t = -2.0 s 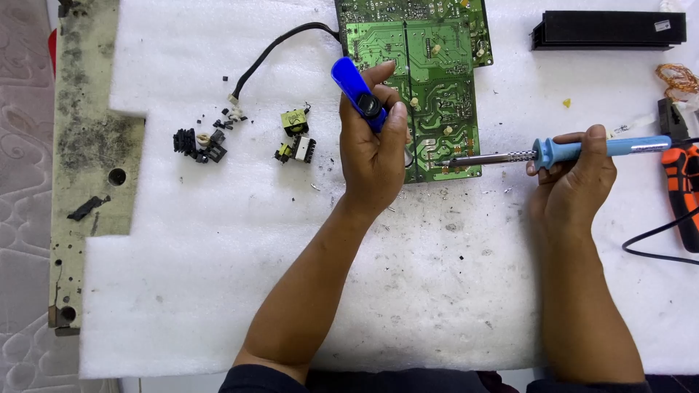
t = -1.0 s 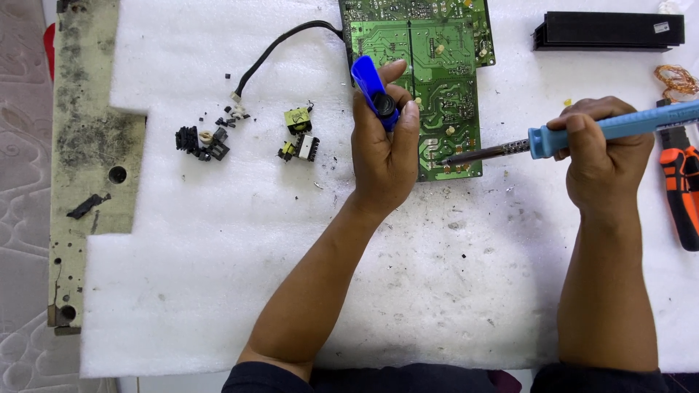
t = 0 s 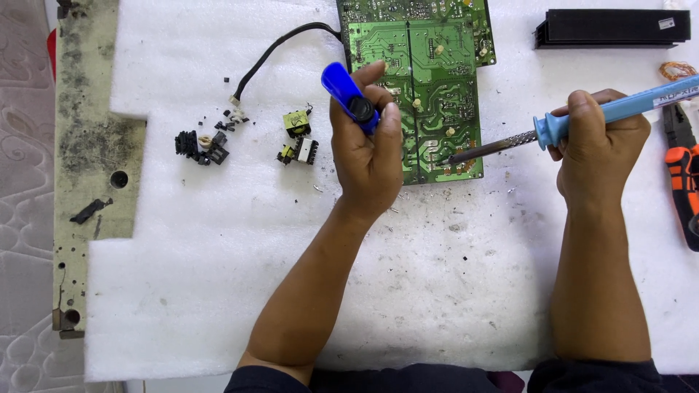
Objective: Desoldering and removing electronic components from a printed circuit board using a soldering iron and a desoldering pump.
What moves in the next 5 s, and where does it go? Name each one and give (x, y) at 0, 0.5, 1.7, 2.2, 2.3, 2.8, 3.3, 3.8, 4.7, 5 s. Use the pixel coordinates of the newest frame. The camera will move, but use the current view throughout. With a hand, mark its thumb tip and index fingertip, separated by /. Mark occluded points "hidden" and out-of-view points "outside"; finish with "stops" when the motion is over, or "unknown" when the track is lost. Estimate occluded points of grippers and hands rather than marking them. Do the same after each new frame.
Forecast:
light blue soldering iron: (562, 129) (563, 174) (562, 181) (553, 192) (552, 187) (558, 193) (557, 200) (560, 193) (554, 207) (557, 198)
blue desoldering pump: (363, 111) (358, 108) (369, 110) (369, 110) (370, 109) (363, 113) (365, 111) (372, 95) (384, 107) (386, 111)
left hand: (392, 112)/(379, 73) (385, 108)/(374, 72) (393, 109)/(385, 79) (392, 111)/(386, 76) (393, 111)/(387, 78) (388, 112)/(383, 91) (391, 112)/(381, 84) (400, 101)/(386, 58) (412, 110)/(400, 66) (414, 113)/(403, 72)
right hand: (576, 95)/(564, 119) (579, 153)/(578, 173) (585, 160)/(574, 183) (566, 165)/(572, 195) (566, 159)/(569, 189) (569, 171)/(574, 192) (574, 178)/(566, 201) (575, 176)/(565, 191) (574, 191)/(566, 206) (573, 180)/(565, 194)

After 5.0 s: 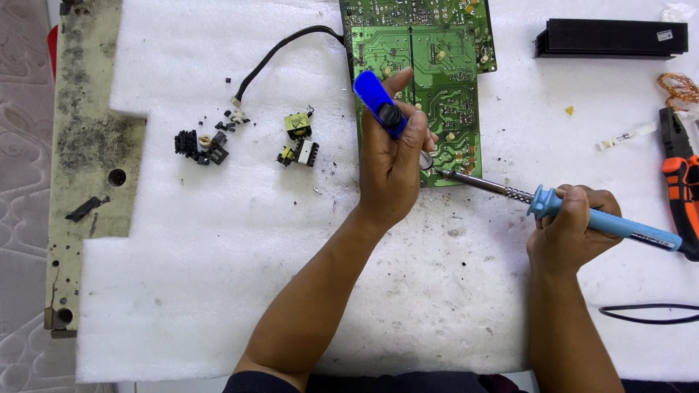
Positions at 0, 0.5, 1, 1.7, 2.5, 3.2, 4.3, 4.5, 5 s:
light blue soldering iron: (557, 206) (554, 208) (590, 195) (568, 195) (564, 195) (561, 198) (560, 190) stops
blue desoldering pump: (389, 116) (394, 118) (417, 127) (320, 112) (335, 110) (336, 106) (361, 108) (376, 113) (386, 117)
left hand: (417, 118)/(407, 77) (423, 119)/(413, 79) (449, 141)/(448, 99) (320, 100)/(322, 66) (351, 102)/(356, 79) (365, 105)/(357, 78) (383, 105)/(375, 70) (404, 113)/(390, 76) (413, 117)/(403, 83)
right hand: (573, 189)/(565, 203) (574, 192)/(570, 210) (622, 181)/(599, 199) (589, 176)/(577, 193) (587, 177)/(572, 192) (580, 180)/(572, 198) (570, 170)/(572, 197) (567, 170)/(572, 197) (563, 175)/(569, 195)

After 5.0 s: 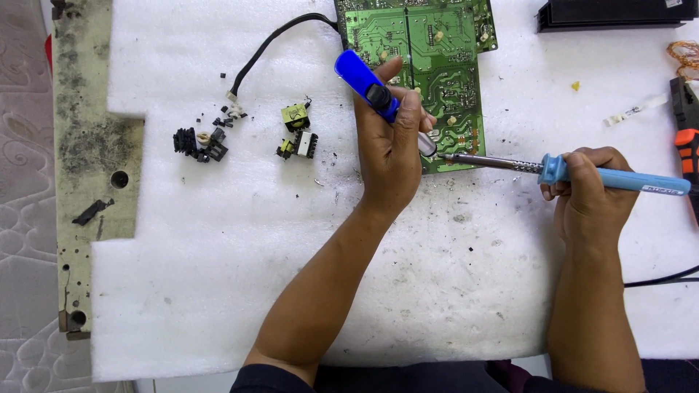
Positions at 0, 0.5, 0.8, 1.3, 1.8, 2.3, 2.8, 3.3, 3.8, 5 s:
light blue soldering iron: (565, 170) (563, 172) (604, 161) (584, 162) (563, 164) (560, 164) (562, 173) (554, 171) (561, 174) (596, 172)
blue desoldering pump: (383, 102) (392, 103) (432, 108) (315, 109) (335, 101) (353, 99) (374, 90) (366, 84) (367, 89) (426, 92)
left hand: (411, 100)/(399, 65) (420, 103)/(411, 70) (461, 125)/(462, 88) (294, 86)/(349, 116) (335, 92)/(353, 75) (368, 96)/(379, 74) (402, 102)/(399, 72) (392, 87)/(373, 47) (392, 90)/(376, 49) (451, 115)/(450, 78)
right hand: (570, 153)/(577, 173) (567, 156)/(574, 172) (629, 140)/(611, 159) (603, 140)/(590, 156) (578, 140)/(566, 158) (576, 140)/(565, 157) (568, 154)/(573, 170) (552, 155)/(569, 163) (563, 157)/(573, 177) (626, 158)/(601, 170)

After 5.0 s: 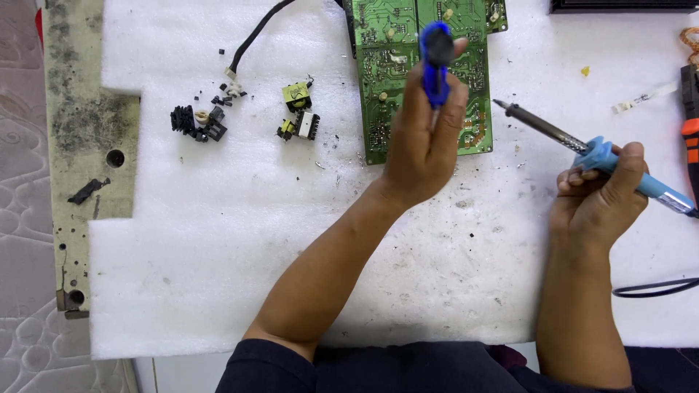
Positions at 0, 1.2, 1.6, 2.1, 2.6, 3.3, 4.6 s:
light blue soldering iron: (603, 159) (562, 164) (593, 151) (657, 151) (658, 155) (637, 155) (610, 98)
blue desoldering pump: (436, 71) (338, 75) (365, 67) outside outside (359, 44) (317, 3)
green circuit board with black dividing line: (422, 74) (422, 74) (421, 74) (471, 55) (462, 67) (431, 61) (416, 60)
left hand: (461, 96)/(461, 56) (349, 65)/(361, 44) (384, 80)/(360, 90) (479, 23)/(463, 8) outside (370, 68)/(356, 63) outside
right hand: (635, 145)/(608, 158) (585, 145)/(566, 155) (636, 143)/(602, 145) outside/(652, 165) outside/(647, 175) outside/(645, 151) (690, 63)/(620, 86)

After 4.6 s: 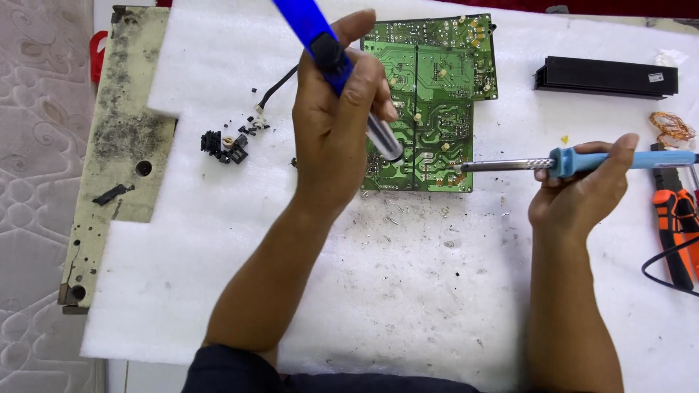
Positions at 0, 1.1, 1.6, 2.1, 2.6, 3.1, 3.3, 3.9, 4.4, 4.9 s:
light blue soldering iron: (575, 163) (536, 170) (535, 181) (531, 155) (535, 152) (535, 155) (534, 155) (563, 144) (557, 146) (535, 149)
blue desoldering pump: (336, 68) (389, 104) (400, 108) (393, 103) (380, 105) (382, 108) (383, 109) (400, 116) (353, 115) (345, 102)
left hand: (365, 68)/(364, 22) (412, 113)/(410, 83) (420, 121)/(418, 89) (413, 115)/(414, 84) (404, 112)/(399, 83) (407, 116)/(401, 85) (409, 119)/(402, 86) (425, 130)/(423, 99) (337, 111)/(377, 144) (349, 93)/(353, 64)
right hand: (635, 141)/(583, 154) (575, 147)/(536, 162) (554, 155)/(541, 173) (540, 127)/(540, 145) (539, 128)/(537, 144) (539, 134)/(543, 148) (537, 134)/(542, 148) (580, 119)/(564, 136) (578, 118)/(555, 137) (552, 123)/(533, 139)

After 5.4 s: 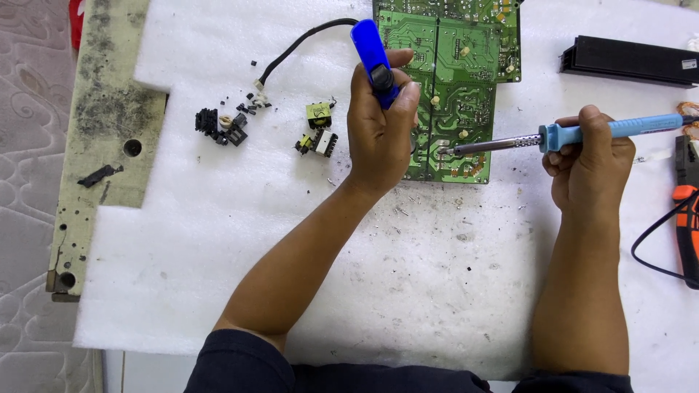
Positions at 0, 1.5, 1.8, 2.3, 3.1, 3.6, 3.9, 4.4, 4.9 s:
light blue soldering iron: (562, 136) (566, 141) (566, 135) (565, 139) (605, 130) (572, 134) (570, 134) (562, 135) (564, 136)
blue desoldering pump: (382, 81) (400, 73) (397, 76) (401, 76) (439, 92) (371, 84) (366, 81) (377, 79) (392, 71)
left hand: (410, 89)/(408, 69) (426, 84)/(414, 34) (423, 86)/(413, 44) (426, 86)/(418, 44) (462, 116)/(465, 78) (367, 67)/(403, 106) (369, 68)/(388, 42) (396, 79)/(406, 61) (413, 81)/(418, 56)
right hand: (588, 108)/(560, 127) (578, 116)/(573, 130) (573, 111)/(566, 125) (568, 114)/(564, 127) (633, 102)/(603, 123) (593, 106)/(568, 125) (590, 106)/(564, 125) (581, 107)/(557, 127) (569, 112)/(559, 126)

